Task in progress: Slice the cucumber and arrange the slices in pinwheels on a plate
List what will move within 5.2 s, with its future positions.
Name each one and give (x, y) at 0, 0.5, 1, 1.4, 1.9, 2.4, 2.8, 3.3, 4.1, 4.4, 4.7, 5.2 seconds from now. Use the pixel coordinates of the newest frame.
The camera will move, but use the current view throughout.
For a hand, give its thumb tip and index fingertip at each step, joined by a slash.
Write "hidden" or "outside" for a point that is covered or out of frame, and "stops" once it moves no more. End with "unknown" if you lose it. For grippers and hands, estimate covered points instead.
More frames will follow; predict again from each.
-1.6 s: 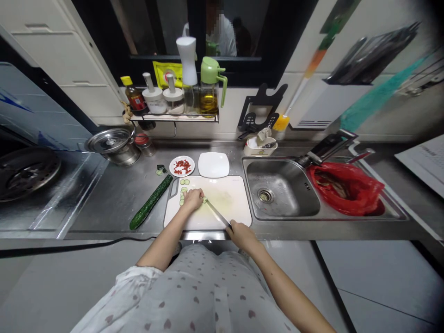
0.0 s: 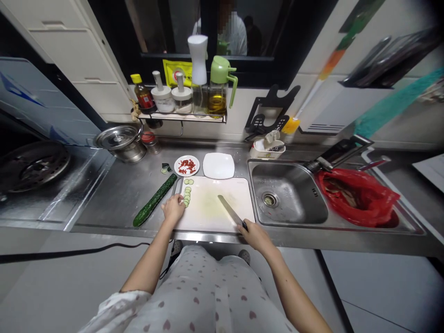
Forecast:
black-handled kitchen knife: (234, 214) (234, 214) (234, 214) (232, 213) (225, 216) (224, 217) (223, 216) (223, 216) (223, 215) (223, 212) (224, 210) (225, 209)
round cucumber slice: (191, 181) (191, 181) (193, 183) (205, 193) (207, 197) stops
left hand: (182, 203)/(183, 199) (189, 185)/(187, 179) (190, 183)/(191, 182) (202, 193)/(203, 190) stops
right hand: (239, 225)/(242, 229) (239, 226)/(242, 229) (240, 226)/(243, 229) (238, 225)/(241, 228) (231, 226)/(234, 229) (229, 227)/(232, 228) (228, 227)/(231, 229) (228, 226)/(230, 227) (226, 223)/(228, 224) (229, 221)/(230, 221) (232, 219)/(232, 217) (233, 216)/(233, 214)

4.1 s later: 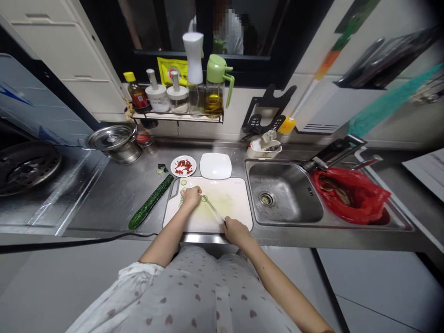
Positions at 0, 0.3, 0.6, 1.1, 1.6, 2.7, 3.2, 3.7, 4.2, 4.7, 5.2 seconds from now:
black-handled kitchen knife: (220, 216) (220, 213) (221, 211) (222, 210) (224, 213) (238, 209) stops
round cucumber slice: (205, 198) (204, 198) (204, 198) (205, 197) (204, 198) (205, 198) (205, 198) (205, 200) (183, 208) (183, 206) (180, 209)
left hand: (200, 195)/(201, 194) (200, 195)/(201, 194) (200, 194)/(201, 194) (200, 194)/(201, 194) (199, 195)/(200, 193) (204, 199)/(203, 197) (203, 199)/(203, 196) (204, 200)/(204, 200) (182, 208)/(181, 206) (181, 202)/(180, 199) (184, 185)/(181, 181)
right hand: (223, 224)/(225, 225) (226, 222)/(227, 222) (229, 219)/(230, 217) (230, 216)/(231, 214) (232, 222)/(233, 220) (241, 222)/(244, 223) stops

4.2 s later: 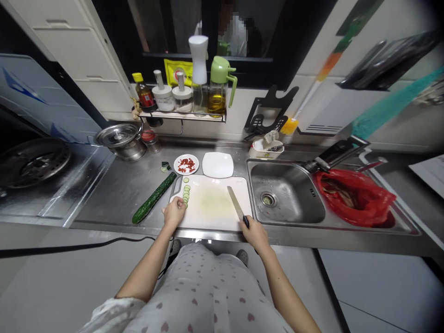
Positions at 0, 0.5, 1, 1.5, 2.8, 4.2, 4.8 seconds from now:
black-handled kitchen knife: (238, 208) (239, 208) (239, 209) (240, 209) (234, 210) (223, 217) (222, 216)
round cucumber slice: (186, 179) (186, 179) (186, 179) (186, 179) (206, 196) stops
left hand: (184, 204)/(183, 202) (183, 198)/(182, 196) (186, 183)/(184, 179) (186, 181)/(184, 179) (203, 193)/(204, 190) stops
right hand: (242, 221)/(244, 222) (242, 220)/(244, 222) (242, 220)/(244, 222) (242, 220)/(244, 222) (238, 222)/(240, 224) (229, 228)/(230, 229) (228, 227)/(229, 227)

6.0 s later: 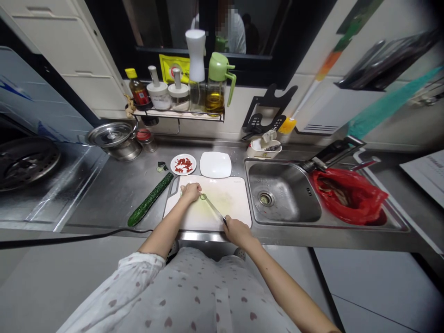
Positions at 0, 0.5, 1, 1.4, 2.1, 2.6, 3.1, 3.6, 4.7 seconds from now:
black-handled kitchen knife: (219, 213) (220, 211) (222, 210) (223, 214) (230, 220) (230, 219) (231, 217) (233, 215) (242, 205)
round cucumber slice: (203, 196) (203, 196) (203, 196) (202, 197) (204, 196) (204, 199) (183, 210) (180, 210) hidden
left hand: (200, 194)/(200, 191) (200, 194)/(200, 192) (200, 194)/(200, 191) (200, 193)/(200, 192) (203, 196)/(203, 194) (203, 198)/(203, 198) (182, 209)/(180, 208) (175, 210)/(176, 207) (196, 198)/(195, 195)
right hand: (225, 224)/(226, 223) (229, 220)/(229, 217) (234, 217)/(230, 214) (231, 222)/(230, 219) (236, 233)/(238, 233) (235, 231)/(237, 231) (234, 227)/(237, 228) (236, 224)/(239, 228) (241, 212)/(247, 212)

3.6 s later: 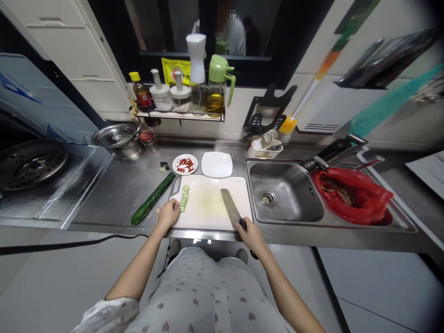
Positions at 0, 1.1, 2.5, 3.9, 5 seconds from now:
black-handled kitchen knife: (234, 213) (243, 203) stops
white square plate: (216, 165) (216, 165) (218, 164) (213, 194) (212, 196)
left hand: (177, 208)/(178, 206) (197, 196)/(197, 194) (205, 176)/(204, 175) (199, 209)/(195, 209) (180, 211)/(176, 209)
right hand: (237, 222)/(240, 226) (242, 211)/(248, 211) (231, 174)/(232, 176) (226, 209)/(229, 210) (227, 211)/(228, 211)

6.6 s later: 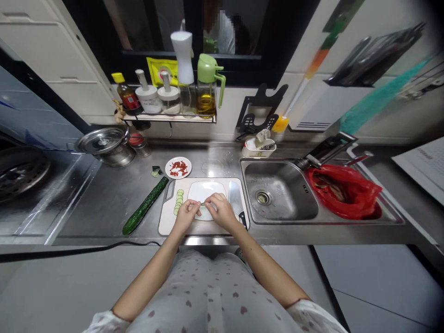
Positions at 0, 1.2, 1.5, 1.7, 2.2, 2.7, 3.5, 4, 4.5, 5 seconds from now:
round cucumber slice: (201, 205) (203, 200) (204, 200) (205, 200) (205, 196) (206, 196) (205, 189) stops
left hand: (202, 202)/(198, 205) (206, 201)/(199, 195) (205, 200)/(200, 194) (204, 201)/(202, 194) (203, 198)/(204, 192) (204, 198)/(206, 195) (204, 190)/(205, 188) (204, 187)/(206, 184) stops
right hand: (206, 203)/(204, 205) (207, 203)/(206, 206) (207, 203)/(206, 205) (209, 202)/(207, 205) (208, 199)/(208, 200) (209, 203)/(207, 201) (208, 195)/(207, 193) (209, 193)/(207, 189) stops

